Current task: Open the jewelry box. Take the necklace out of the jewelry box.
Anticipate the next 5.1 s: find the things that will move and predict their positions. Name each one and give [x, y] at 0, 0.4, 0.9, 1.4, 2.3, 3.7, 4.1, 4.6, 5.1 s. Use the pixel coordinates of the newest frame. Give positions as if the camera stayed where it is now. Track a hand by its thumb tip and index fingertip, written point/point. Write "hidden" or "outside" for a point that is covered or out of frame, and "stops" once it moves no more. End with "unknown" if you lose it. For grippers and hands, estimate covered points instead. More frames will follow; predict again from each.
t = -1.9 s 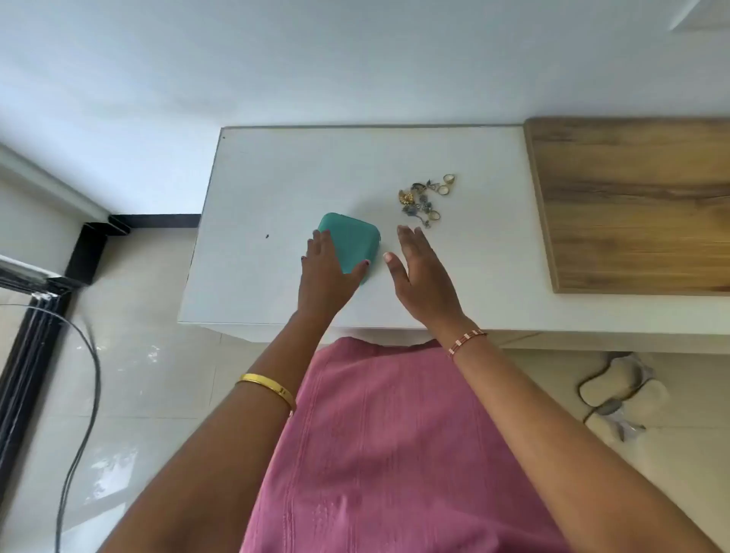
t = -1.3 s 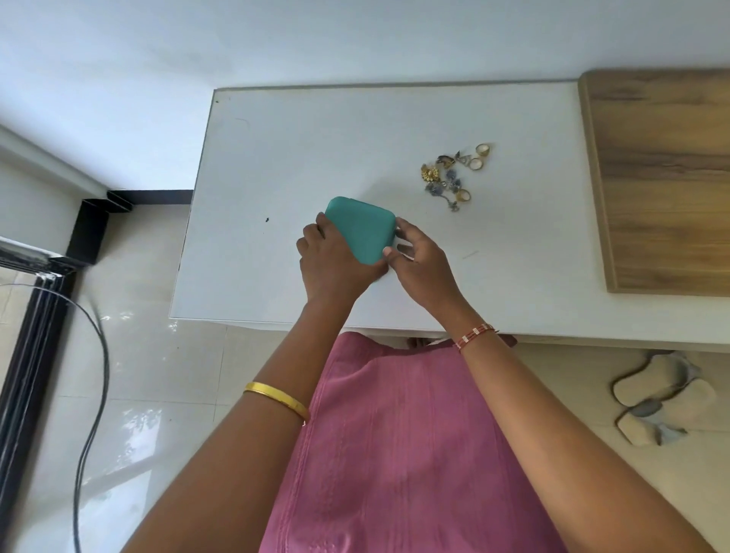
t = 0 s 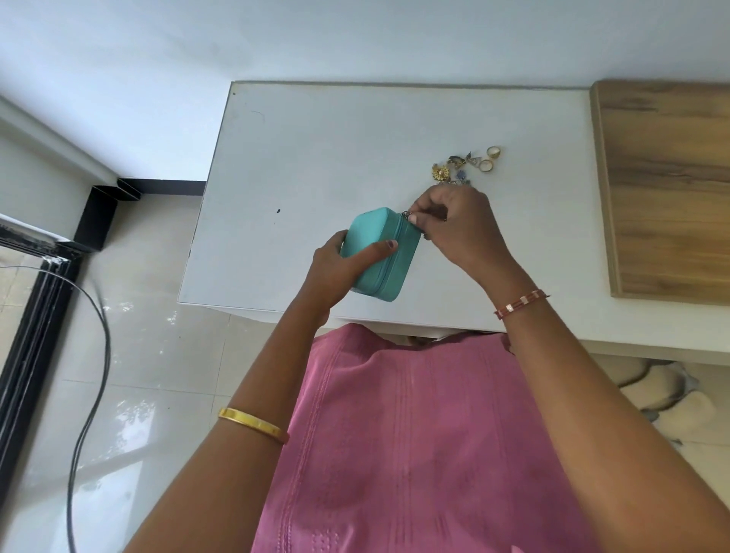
teal jewelry box: [382, 253] [368, 237] [376, 246] [377, 245] [382, 238] [392, 225] [379, 232] [386, 243] [393, 240]
gold necklace with round pendant: hidden hidden hidden hidden hidden [379, 246] [362, 242] [365, 238] [372, 226]
short chain with dark pendant: hidden hidden hidden hidden hidden [362, 213] [355, 216] [380, 220] [390, 219]
long thin chain necklace: hidden hidden hidden hidden hidden [367, 194] [363, 195] [393, 200] [409, 198]
left hand: [394, 242]/[376, 236] [374, 204]/[359, 236] [364, 203]/[379, 254] [398, 215]/[375, 216] [357, 191]/[371, 238] [325, 217]/[332, 221] [307, 205]/[324, 209] [334, 199]/[350, 208] [351, 230]/[355, 219]
right hand: [413, 211]/[408, 215] [396, 269]/[395, 267] [408, 228]/[403, 232] [409, 211]/[406, 217] [383, 294]/[388, 291] [444, 242]/[441, 245] [410, 267]/[434, 259] [409, 263]/[423, 240] [412, 227]/[414, 225]

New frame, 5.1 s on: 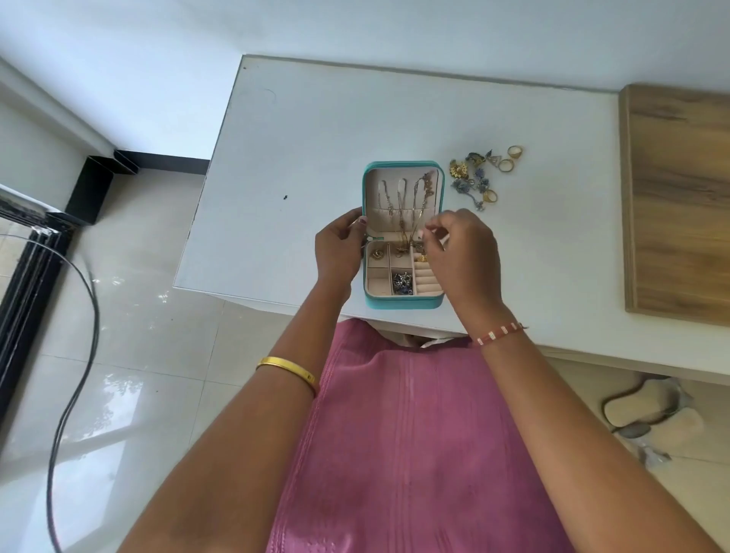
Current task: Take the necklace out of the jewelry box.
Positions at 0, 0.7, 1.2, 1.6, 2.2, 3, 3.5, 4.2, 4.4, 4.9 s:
gold necklace with round pendant: [383, 221] [381, 207] [379, 208] [392, 186] [400, 188] [401, 199] [384, 172] [457, 196] [464, 207] [496, 246]
long thin chain necklace: [424, 194] [421, 178] [419, 198] [418, 213] [427, 206] [423, 212] [429, 202] [422, 192] stops
left hand: [361, 223]/[366, 212] [371, 242]/[373, 209] [368, 238]/[366, 211] [362, 233]/[363, 210] [364, 228]/[367, 212] [366, 228]/[371, 215] [366, 226]/[371, 212] [366, 228]/[367, 214] [368, 233]/[366, 214] [368, 241]/[366, 216]
right hand: [427, 226]/[429, 223] [395, 199]/[395, 199] [385, 169]/[386, 170] [408, 131]/[411, 134] [428, 121]/[434, 131] [432, 181]/[433, 178] [374, 135]/[372, 141] [451, 165]/[451, 176] [476, 170]/[473, 180] [500, 235]/[498, 239]

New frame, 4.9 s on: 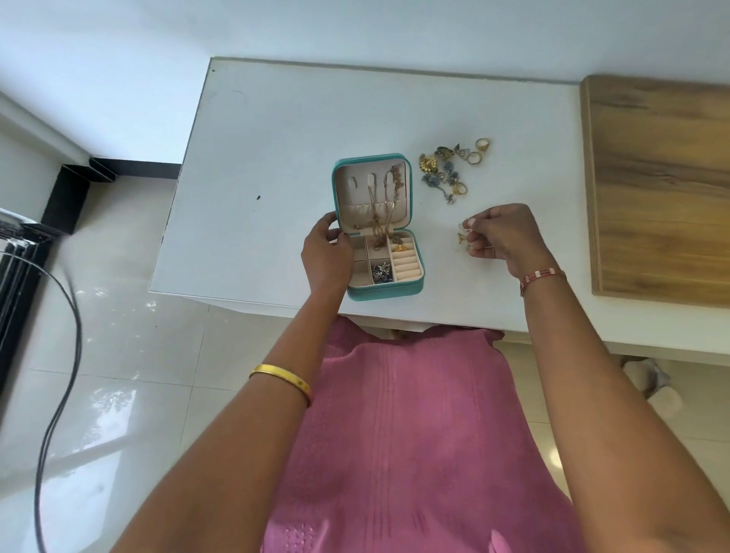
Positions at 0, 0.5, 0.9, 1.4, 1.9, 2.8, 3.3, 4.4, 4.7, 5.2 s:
short chain with dark pendant: [375, 214] [376, 215] [376, 214] [370, 197] [369, 212] [358, 194] [371, 202] [358, 211] [346, 200] [406, 203]
long thin chain necklace: [392, 188] [394, 187] [394, 178] [395, 173] [394, 176] [393, 181] [391, 176] hidden hidden [387, 189]
right hand: [470, 226]/[467, 229] [487, 224]/[471, 214] [398, 191]/[393, 191] [381, 192]/[383, 193] [372, 175]/[370, 183] [412, 152]/[415, 156] [387, 211]/[380, 216] [371, 174]/[366, 175] [360, 183]/[361, 181] [431, 177]/[434, 177]

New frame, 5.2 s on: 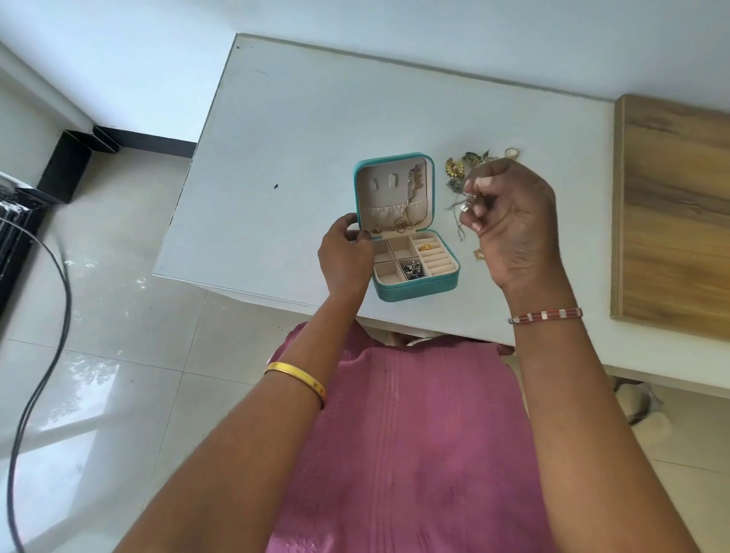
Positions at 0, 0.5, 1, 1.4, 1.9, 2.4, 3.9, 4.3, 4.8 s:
short chain with dark pendant: [462, 214] [521, 237] [479, 278] stops
long thin chain necklace: [413, 192] [413, 190] [413, 190] [412, 190] [416, 181] [414, 180] [406, 187] [410, 196] [407, 224]
left hand: [362, 230]/[359, 211] [364, 233]/[360, 214] [363, 234]/[361, 214] [364, 232]/[361, 214] [363, 237]/[376, 217] stops
right hand: [473, 186]/[479, 186] [523, 210]/[534, 213] [510, 261]/[494, 252] [445, 192]/[438, 190] [426, 180]/[430, 177] [426, 176]/[431, 173] [407, 189]/[415, 189] [421, 185]/[409, 169] [427, 185]/[416, 192]

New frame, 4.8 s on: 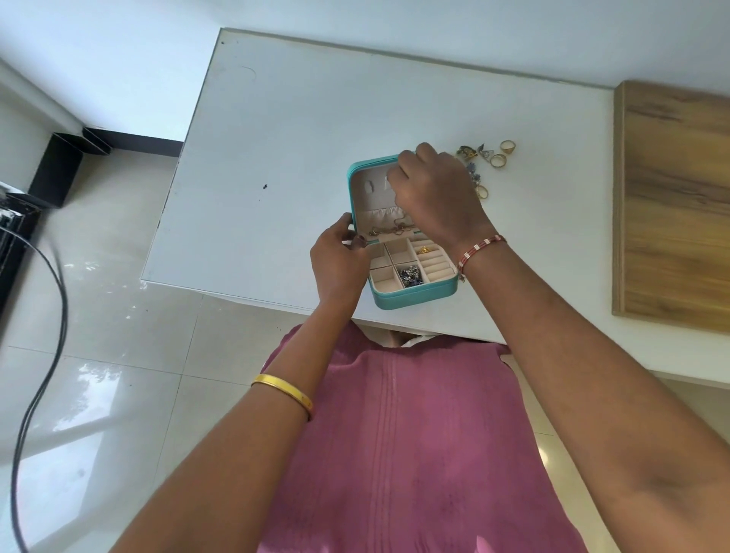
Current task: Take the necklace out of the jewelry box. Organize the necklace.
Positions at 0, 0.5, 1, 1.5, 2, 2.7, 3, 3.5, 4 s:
teal jewelry box: [400, 234] [401, 238] [402, 236] [395, 232] [380, 212] [375, 222] stops
long thin chain necklace: [399, 222] [402, 226] [425, 195] [444, 200] [446, 202] [447, 228] [466, 260] [522, 248] [492, 248]
left hand: [357, 238]/[366, 216] [357, 241]/[363, 217] [356, 239]/[358, 217] [349, 227]/[344, 206] [336, 210]/[330, 186] [336, 236]/[315, 217] [385, 233]/[394, 218] [468, 244]/[483, 257] [457, 229]/[472, 238]
right hand: [419, 181]/[408, 189] [414, 179]/[409, 184] [449, 160]/[443, 159] [484, 157]/[481, 162] [518, 122]/[526, 137] [517, 138]/[519, 152] [525, 151]/[543, 172] [587, 201]/[593, 190] [537, 238]/[526, 227]

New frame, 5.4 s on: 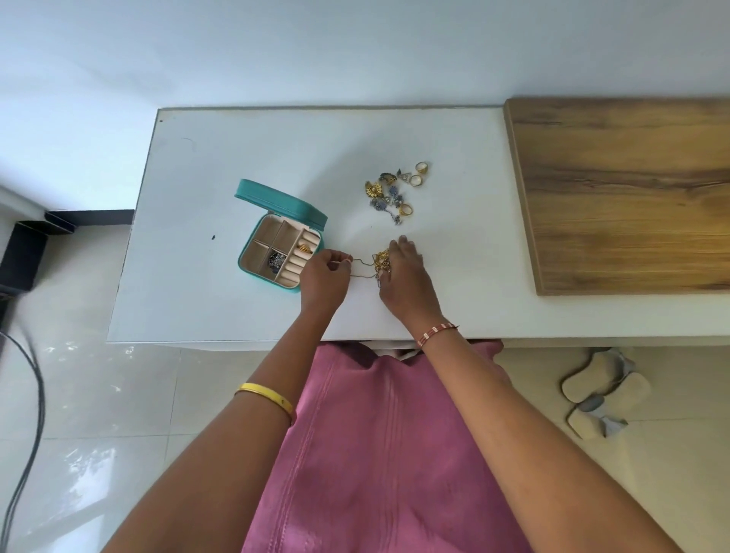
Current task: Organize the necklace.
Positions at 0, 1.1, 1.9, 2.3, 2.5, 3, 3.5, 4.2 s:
long thin chain necklace: [363, 268] [393, 239] [413, 238] [396, 239] [421, 239] [441, 215] [456, 234] [439, 251]
left hand: [345, 261]/[349, 259] [348, 215]/[346, 249] [357, 168]/[376, 180] [411, 193]/[420, 209] [419, 199]/[422, 219] [417, 204]/[408, 242] [399, 262]/[402, 266] [394, 299]/[398, 285]
right hand: [390, 269]/[395, 237] [440, 206]/[438, 209] [459, 246]/[459, 259] [434, 222]/[428, 196] [426, 204]/[418, 193] [482, 158]/[487, 159] [515, 170]/[518, 174] [477, 201]/[479, 204]

